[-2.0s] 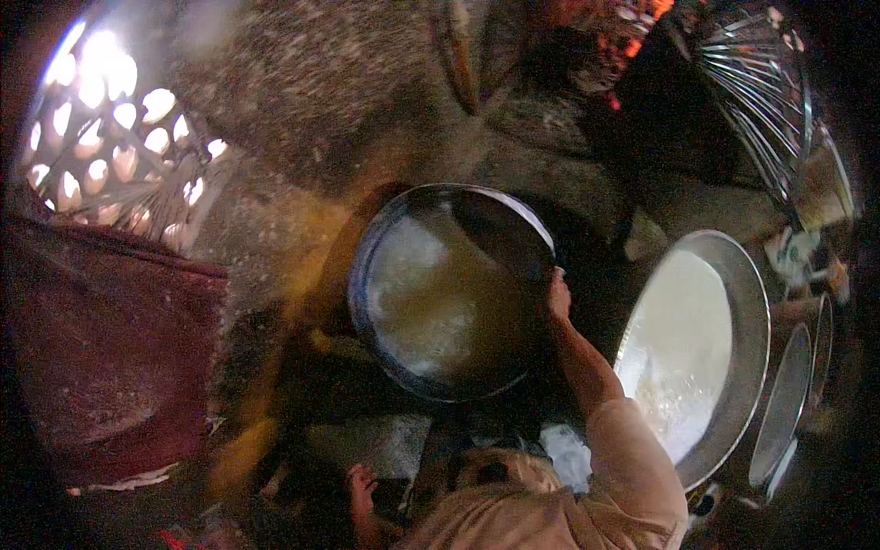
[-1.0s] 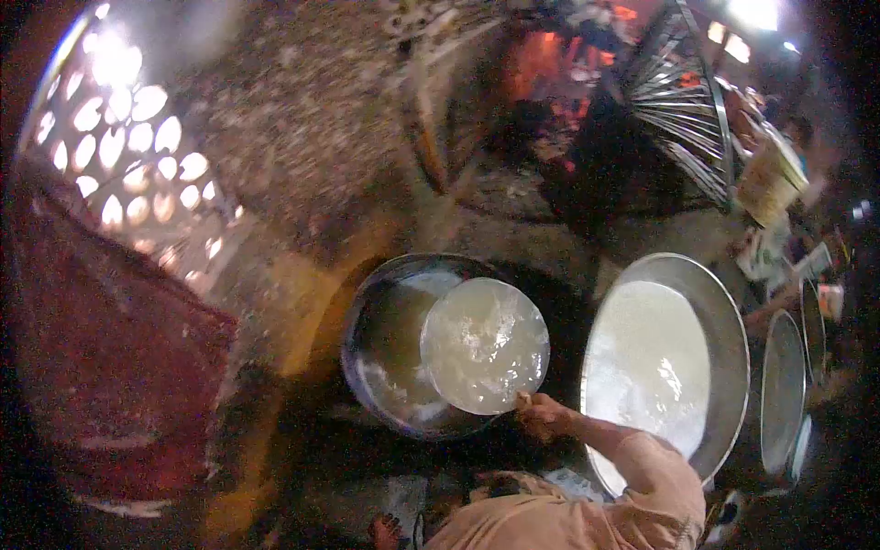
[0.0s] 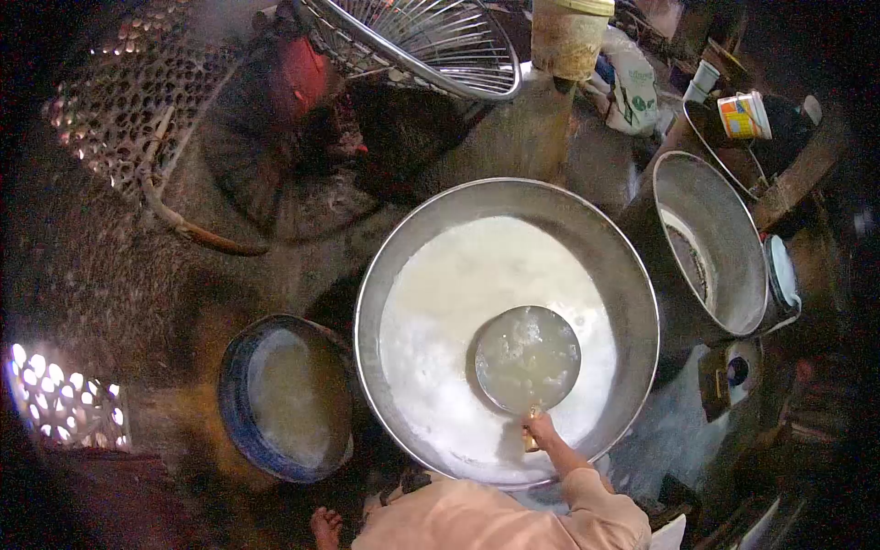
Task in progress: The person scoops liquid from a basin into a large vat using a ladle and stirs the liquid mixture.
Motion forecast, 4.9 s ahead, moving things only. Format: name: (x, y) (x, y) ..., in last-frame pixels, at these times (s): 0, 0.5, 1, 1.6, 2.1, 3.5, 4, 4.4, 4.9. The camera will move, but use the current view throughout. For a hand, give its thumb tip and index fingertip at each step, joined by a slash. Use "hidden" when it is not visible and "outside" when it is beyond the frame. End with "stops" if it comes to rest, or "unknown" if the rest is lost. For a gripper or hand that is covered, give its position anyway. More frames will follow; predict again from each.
wide metal ladle with wooden handle: (528, 360) (453, 371) (285, 368) (312, 411) (275, 422) (514, 365) (557, 360) (580, 314) (399, 351)
left hand: (319, 509)/(322, 508) (324, 519)/(332, 516) (320, 535)/(325, 533) outside outside (320, 512)/(322, 510) (325, 498)/(325, 496) (336, 505)/(339, 501) (336, 516)/(340, 514)
right hand: (522, 422)/(526, 421) (434, 428)/(435, 435) (334, 401)/(339, 396) (339, 438)/(347, 439) (309, 454)/(317, 460) (517, 427)/(520, 424) (568, 415)/(571, 417) (622, 365)/(629, 354) (446, 372)/(438, 358)

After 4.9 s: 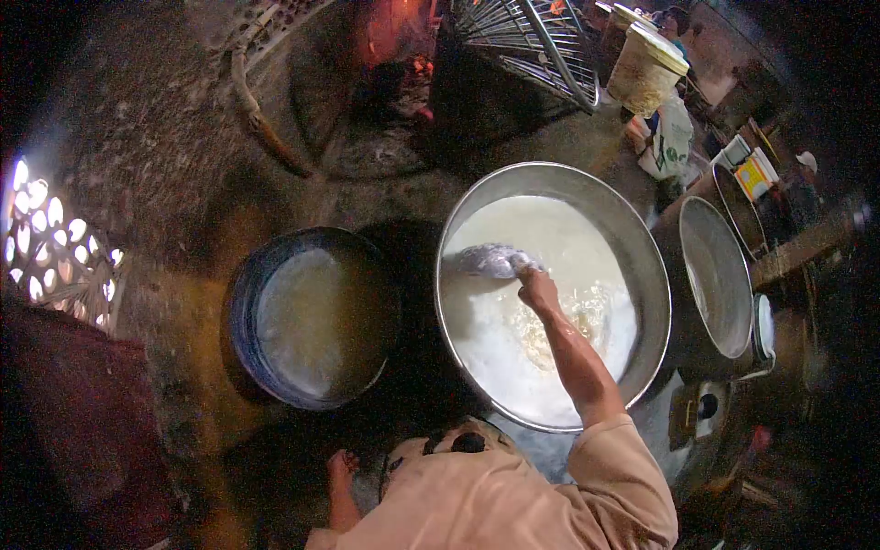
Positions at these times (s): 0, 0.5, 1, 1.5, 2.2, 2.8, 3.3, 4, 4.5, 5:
wide metal ladle with wooden handle: (488, 261) (520, 325) (586, 366) (623, 298) (569, 338) (590, 281) (568, 306) (650, 349) (649, 299) (588, 332)
left hand: (341, 449)/(344, 448) (345, 433)/(346, 432) (414, 411)/(413, 407) (414, 456)/(406, 450) (434, 430)/(430, 423) (440, 419)/(436, 415) (430, 445)/(429, 440) (477, 431)/(471, 425) (473, 451)/(462, 444) (460, 438)/(451, 430)
right hand: (529, 286)/(522, 274) (556, 345)/(549, 327) (619, 384)/(620, 377) (646, 331)/(649, 324) (598, 368)/(598, 365) (636, 312)/(638, 298) (603, 324)/(591, 306) (681, 357)/(679, 354) (671, 327)/(671, 321) (614, 361)/(616, 354)

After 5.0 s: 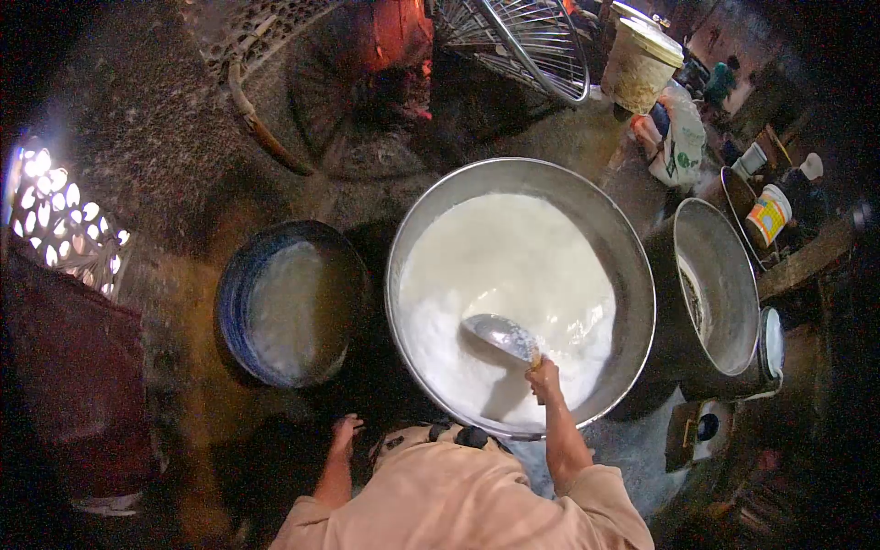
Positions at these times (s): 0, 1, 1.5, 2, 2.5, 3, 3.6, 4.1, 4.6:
wide metal ladle with wooden handle: (500, 337) (460, 289) (529, 357) (597, 337) (542, 327) (472, 349) (451, 265) (503, 343) (587, 357)
left hand: (358, 420)/(356, 413) (331, 420)/(334, 420) (351, 401)/(354, 398) (377, 425)/(376, 419) (369, 435)/(365, 428) (348, 409)/(349, 405) (330, 414)/(332, 411) (341, 410)/(344, 406) (373, 424)/(371, 418)
right hand: (529, 373)/(534, 366) (498, 310)/(498, 302) (553, 377)/(556, 371) (645, 370)/(645, 355) (571, 363)/(574, 357) (504, 391)/(510, 382) (489, 289)/(492, 282) (532, 364)/(535, 354) (638, 374)/(637, 367)

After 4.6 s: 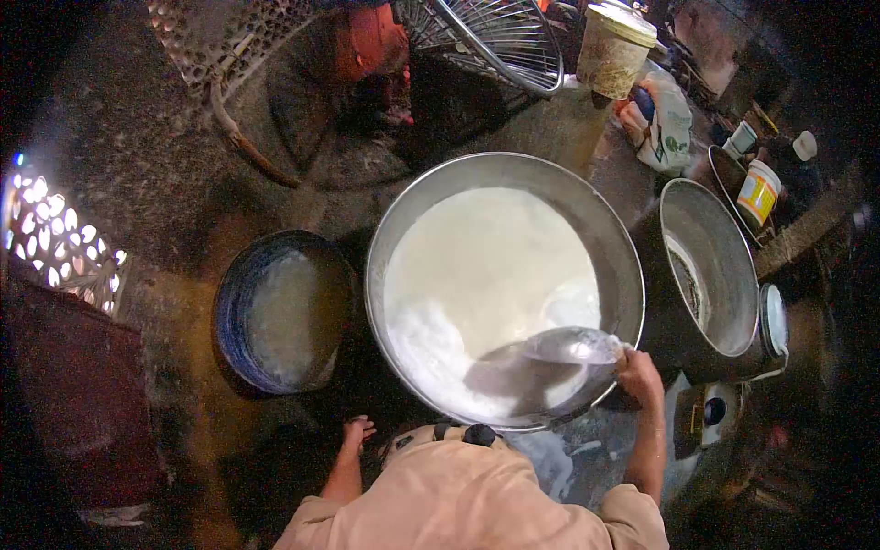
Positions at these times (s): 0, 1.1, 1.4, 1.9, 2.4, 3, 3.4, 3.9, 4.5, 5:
wide metal ladle with wooden handle: (571, 346) (456, 344) (436, 308) (437, 297) (510, 358) (563, 296) (508, 326) (449, 343) (433, 283) (504, 348)
left hand: (369, 422)/(368, 416) (342, 406)/(345, 402) (330, 402)/(334, 399) (330, 424)/(331, 422) (344, 402)/(345, 397) (372, 429)/(368, 422) (361, 425)/(358, 421) (344, 403)/(345, 400) (331, 419)/(332, 416) (343, 409)/(345, 403)
right hand: (622, 361)/(621, 355) (490, 384)/(495, 376) (495, 346)/(495, 330) (477, 311)/(479, 306) (540, 378)/(545, 370) (592, 332)/(597, 322) (540, 359)/(542, 351) (491, 388)/(496, 375) (473, 303)/(474, 293) (535, 368)/(535, 360)

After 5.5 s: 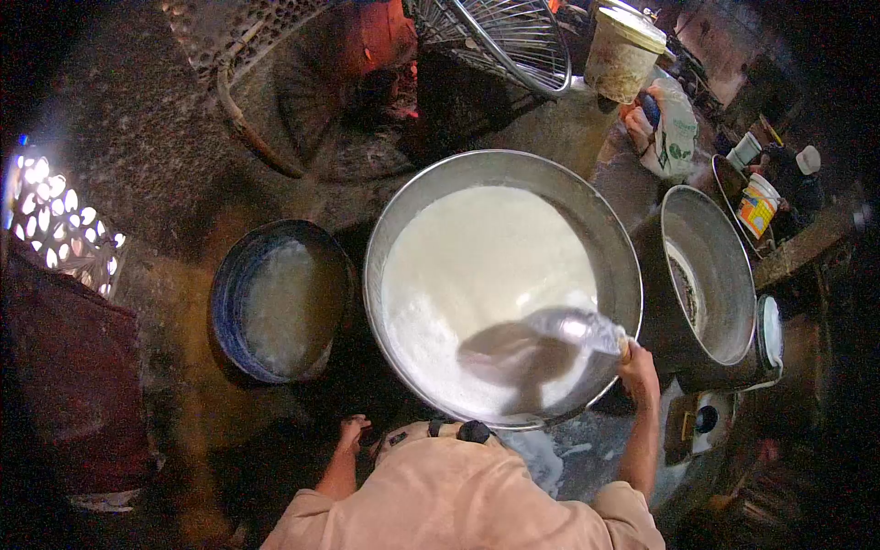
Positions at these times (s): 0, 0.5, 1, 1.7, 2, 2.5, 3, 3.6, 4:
wide metal ladle with wooden handle: (573, 329) (525, 319) (456, 338) (438, 278) (476, 323) (545, 360) (554, 307) (478, 347) (439, 374)
left hand: (366, 419)/(363, 412) (360, 424)/(357, 419) (344, 399)/(344, 395) (326, 416)/(327, 413) (335, 414)/(336, 411) (358, 407)/(358, 402) (364, 428)/(360, 421) (338, 409)/(341, 406) (323, 390)/(327, 387)
right hand: (622, 362)/(623, 347) (554, 354)/(557, 346) (487, 379)/(492, 371) (479, 296)/(482, 288) (508, 341)/(512, 335) (592, 377)/(595, 372) (583, 341)/(586, 333) (511, 381)/(515, 373) (482, 412)/(487, 401)

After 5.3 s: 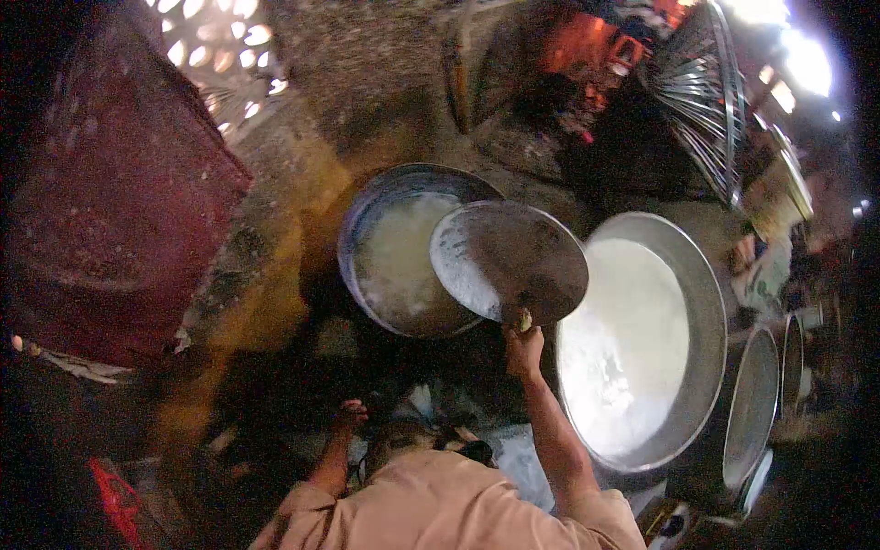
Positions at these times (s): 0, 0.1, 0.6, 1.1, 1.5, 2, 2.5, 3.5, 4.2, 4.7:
wide metal ladle with wooden handle: (509, 263) (479, 237) (465, 252) (413, 269) (428, 249) (602, 289) (630, 353) (469, 205) (412, 261) (428, 255)
left hand: (350, 397)/(357, 396) (339, 399)/(346, 398) (305, 419)/(310, 422) (309, 429)/(314, 433) (319, 408)/(322, 408) (368, 374)/(371, 376) (384, 338)/(382, 340) (322, 372)/(323, 373) (291, 418)/(293, 421) (297, 392)/(300, 393)
right hand: (509, 330)/(521, 323) (490, 297)/(502, 290) (468, 284)/(468, 293) (415, 308)/(416, 319) (449, 296)/(446, 308) (615, 354)/(614, 365) (610, 399)/(611, 400) (487, 262)/(488, 265) (422, 310)/(423, 318) (441, 304)/(436, 312)

